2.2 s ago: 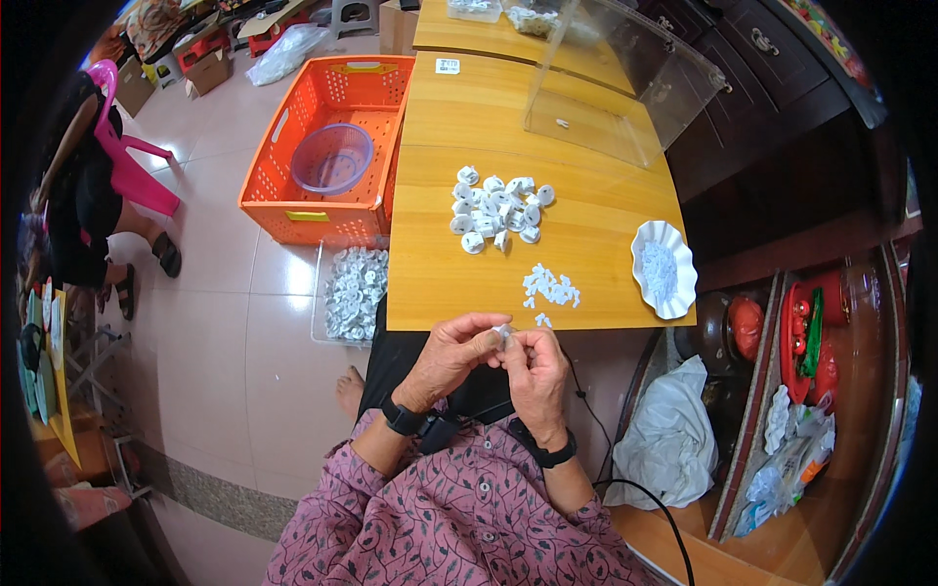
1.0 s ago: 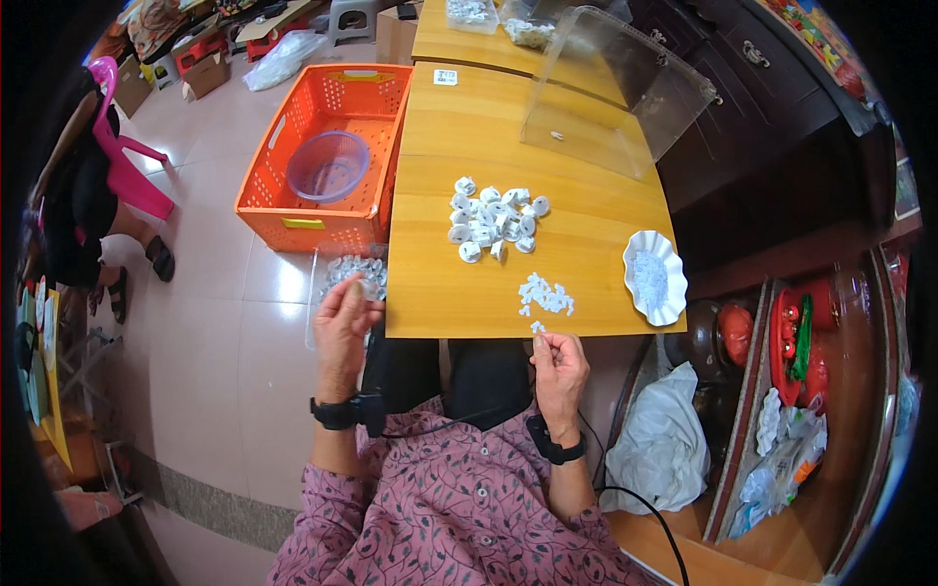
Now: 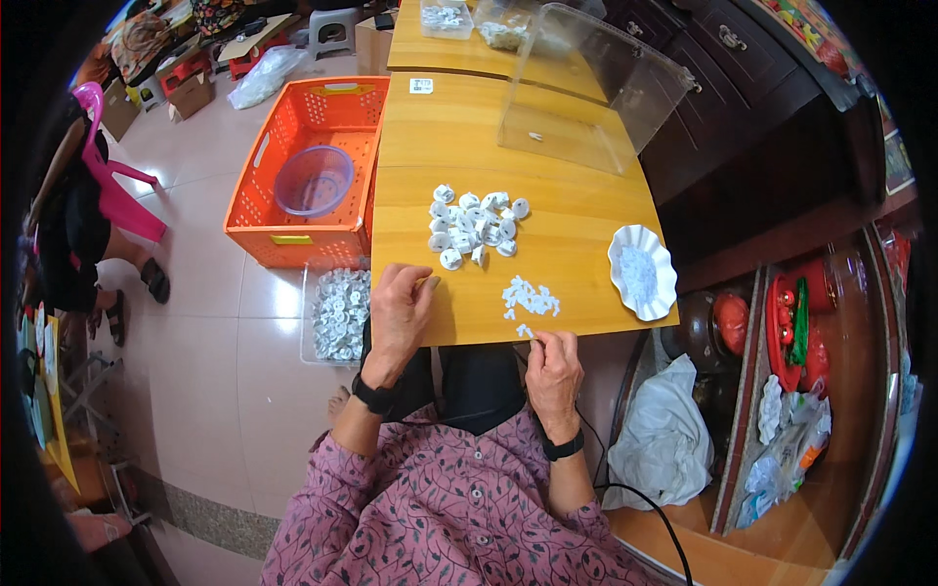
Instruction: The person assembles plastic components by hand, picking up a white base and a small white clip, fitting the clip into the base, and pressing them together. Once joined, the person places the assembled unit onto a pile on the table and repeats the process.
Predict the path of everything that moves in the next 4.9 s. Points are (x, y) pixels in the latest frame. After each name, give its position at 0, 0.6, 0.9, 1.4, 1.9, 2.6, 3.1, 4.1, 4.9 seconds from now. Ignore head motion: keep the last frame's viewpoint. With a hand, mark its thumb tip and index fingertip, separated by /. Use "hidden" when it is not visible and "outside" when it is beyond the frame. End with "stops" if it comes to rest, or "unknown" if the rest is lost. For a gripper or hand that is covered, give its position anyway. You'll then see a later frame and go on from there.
white round plastic base: (450, 259) (456, 280) (459, 290) (451, 289) (451, 289) (470, 314) (485, 334) (490, 344) (485, 347)
small white clip: (529, 333) (519, 336) (514, 338) (505, 342) (507, 342) (511, 342) (499, 341) hidden hidden
left hand: (429, 281)/(425, 269) (460, 283)/(457, 272) (457, 296)/(456, 280) (497, 340)/(497, 343) (494, 343)/(490, 347) (460, 297)/(461, 280) (467, 325)/(485, 317) (472, 340)/(485, 327) (472, 344)/(483, 331)
right hand: (538, 343)/(540, 336) (531, 344)/(533, 332) (532, 340)/(537, 337) (503, 349)/(506, 348) (506, 349)/(502, 335) (509, 347)/(512, 342) (505, 343)/(507, 338) (498, 344)/(503, 344) (495, 345)/(501, 346)

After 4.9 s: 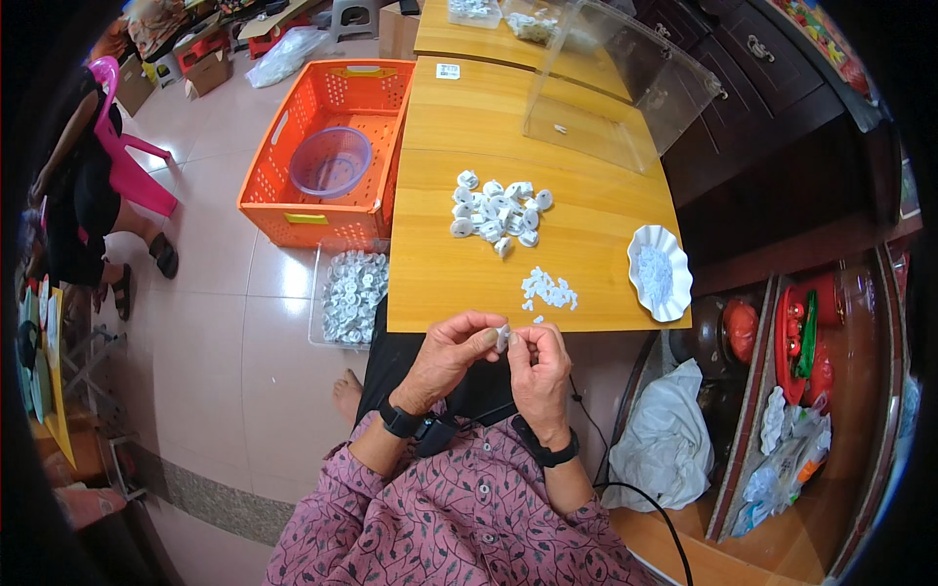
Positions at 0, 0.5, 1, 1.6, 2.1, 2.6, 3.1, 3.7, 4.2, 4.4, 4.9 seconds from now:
white round plastic base: (503, 337) (498, 338) (463, 321) hidden hidden hidden hidden hidden hidden hidden hidden
small white clip: (538, 319) (538, 319) (538, 319) (538, 319) (538, 319) (548, 320) (557, 321) (556, 325) (554, 328) (544, 331) (534, 331)
left hand: (489, 333)/(501, 321) (485, 333)/(497, 322) (454, 315)/(464, 303) (337, 267)/(334, 261) (494, 274)/(498, 265) (522, 327)/(539, 316) (511, 316)/(522, 307) (498, 259)/(499, 249) (488, 293)/(490, 281) (491, 297)/(492, 282) (520, 337)/(511, 338)
right hand: (513, 336)/(518, 337) (509, 337)/(512, 339) (516, 334)/(517, 335) (542, 335)/(546, 334) (542, 338)/(541, 326) (547, 340)/(546, 328) (559, 336)/(561, 323) (558, 333)/(559, 329) (550, 329)/(546, 326) (538, 332)/(537, 329) (526, 341)/(526, 331)

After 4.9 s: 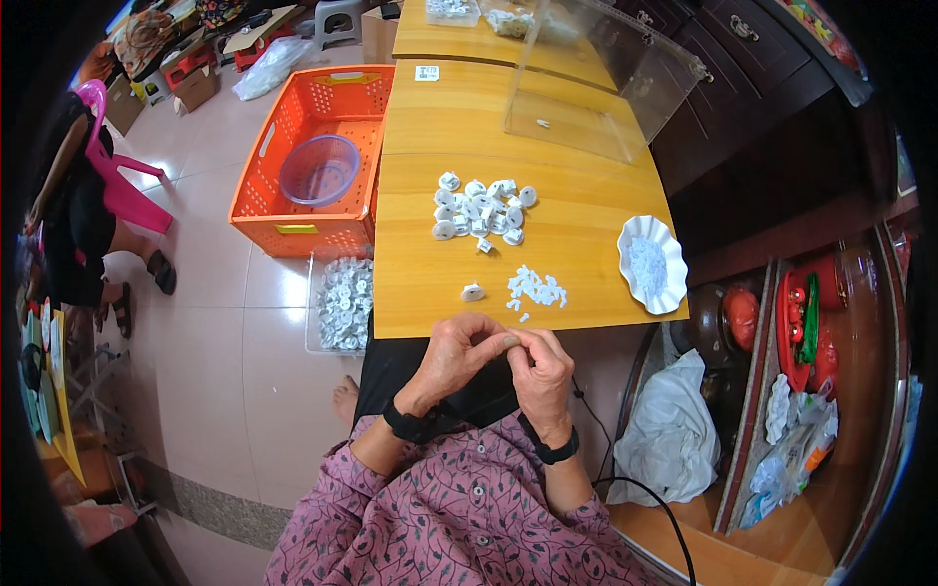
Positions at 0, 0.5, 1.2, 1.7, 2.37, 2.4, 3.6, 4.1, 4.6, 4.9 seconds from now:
white round plastic base: (472, 293) (472, 293) (474, 293) (484, 312) (497, 331) (497, 331) (487, 341) stops
left hand: (508, 338)/(500, 339) (495, 325)/(502, 331) (470, 302)/(464, 284) (484, 316)/(479, 307) (487, 343)/(498, 313) (487, 343)/(498, 314) (483, 351)/(493, 326) (475, 347)/(485, 320) stops
right hand: (515, 341)/(514, 331) (517, 336)/(519, 327) (521, 332)/(522, 336) (518, 338)/(522, 337) (511, 340)/(519, 338) (511, 341)/(519, 338) (500, 345)/(504, 346) stops

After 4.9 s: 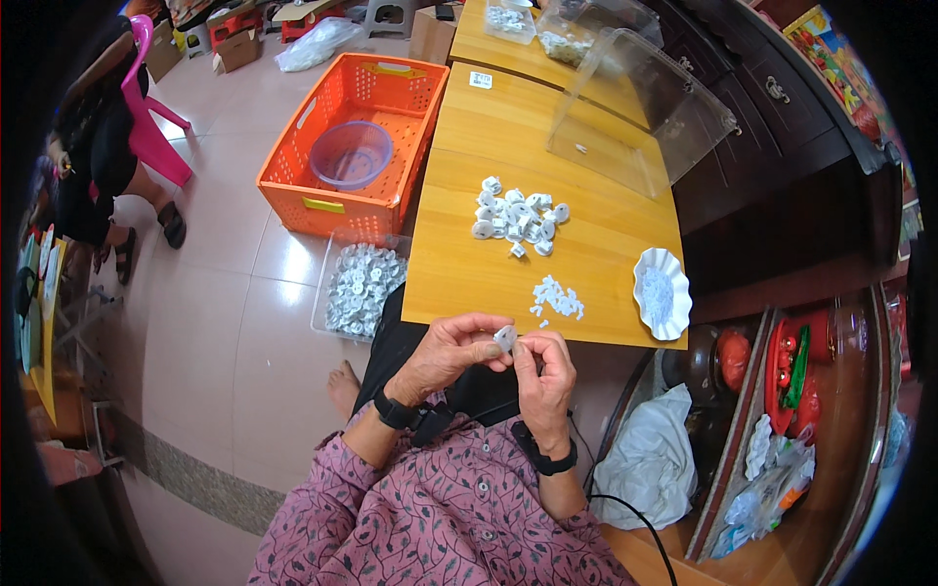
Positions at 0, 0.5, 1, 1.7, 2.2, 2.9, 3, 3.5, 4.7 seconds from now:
white round plastic base: (506, 338) (499, 342) (472, 327) (395, 277) hidden hidden hidden hidden hidden
white round plastic base: (517, 251) (517, 251) (517, 251) (517, 251) (517, 251) (517, 251) (517, 251) hidden (521, 319)
left hand: (495, 344)/(509, 322) (488, 350)/(501, 325) (455, 331)/(473, 307) (387, 285)/(393, 268) (351, 258)/(346, 253) (500, 285)/(496, 271) (505, 275)/(502, 259) (514, 263)/(512, 248) (509, 329)/(517, 308)
right hand: (517, 348)/(524, 346) (507, 347)/(515, 347) (501, 348)/(508, 348) (506, 349)/(511, 350) (523, 346)/(527, 349) (540, 341)/(545, 324) (541, 342)/(543, 329) (550, 335)/(549, 333) (540, 340)/(553, 322)

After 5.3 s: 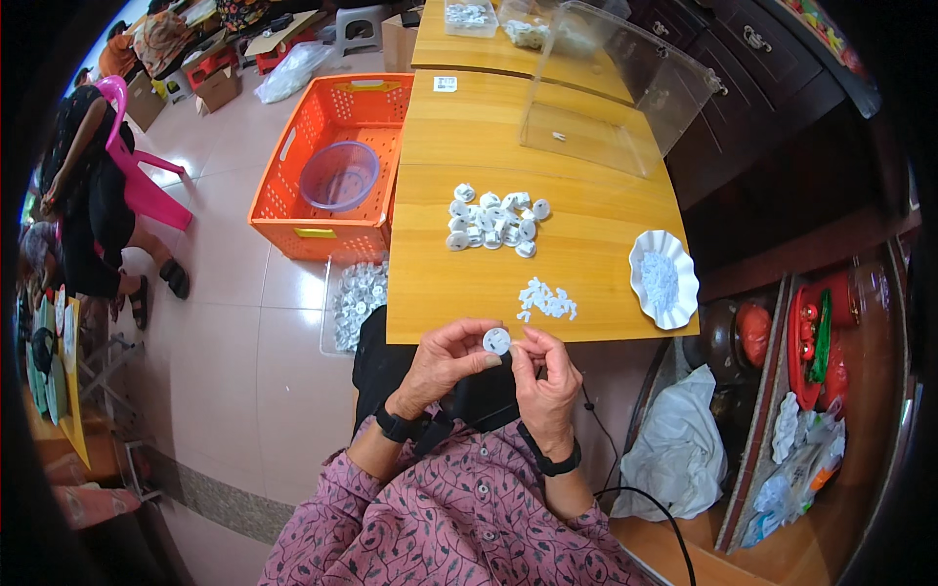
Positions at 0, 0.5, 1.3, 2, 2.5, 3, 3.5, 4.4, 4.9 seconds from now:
white round plastic base: (497, 341) (496, 346) (492, 347) (492, 350) (491, 348) (488, 352) (486, 346) (486, 349) (432, 320)
right hand: (516, 349)/(526, 332) (514, 349)/(520, 335) (508, 353)/(510, 340) (505, 354)/(510, 342) (505, 355)/(509, 344) (502, 357)/(505, 343) (501, 358)/(506, 355) stops

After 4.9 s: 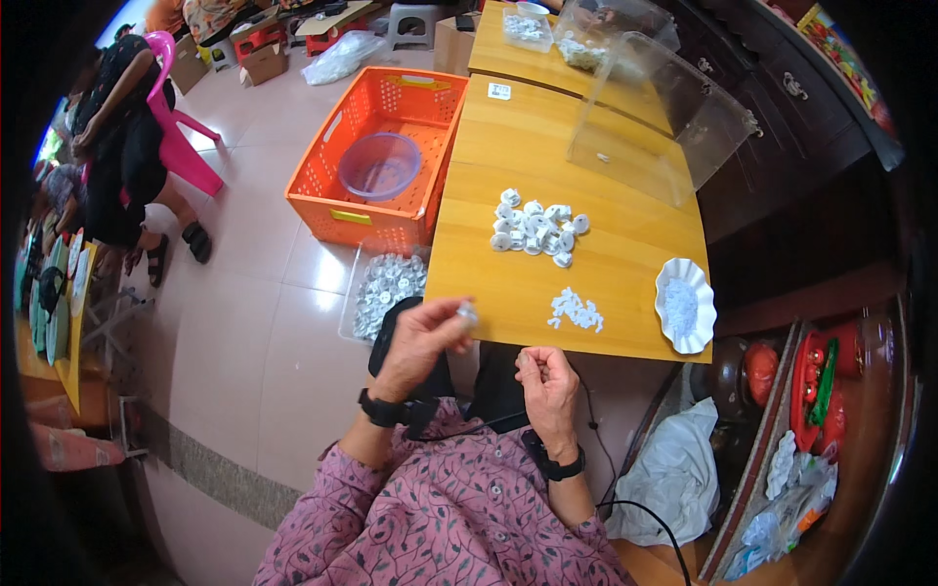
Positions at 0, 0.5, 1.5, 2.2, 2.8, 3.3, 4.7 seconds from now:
white round plastic base: (501, 242) (501, 242) (501, 247) (522, 321) (526, 338) (528, 351) (520, 351)
small white clip: hidden (554, 323) (556, 342) (556, 351) (540, 352) (542, 351) hidden
left hand: (465, 319)/(471, 301) (364, 255)/(362, 255) (499, 263)/(504, 249) (519, 314)/(518, 310) (513, 337)/(529, 321) (518, 354)/(530, 335) (517, 367)/(529, 342)
right hand: (526, 355)/(527, 357) (553, 350)/(556, 351) (565, 355)/(568, 345) (563, 352)/(565, 346) (548, 353)/(546, 345) (544, 356)/(551, 344) (533, 357)/(538, 348)

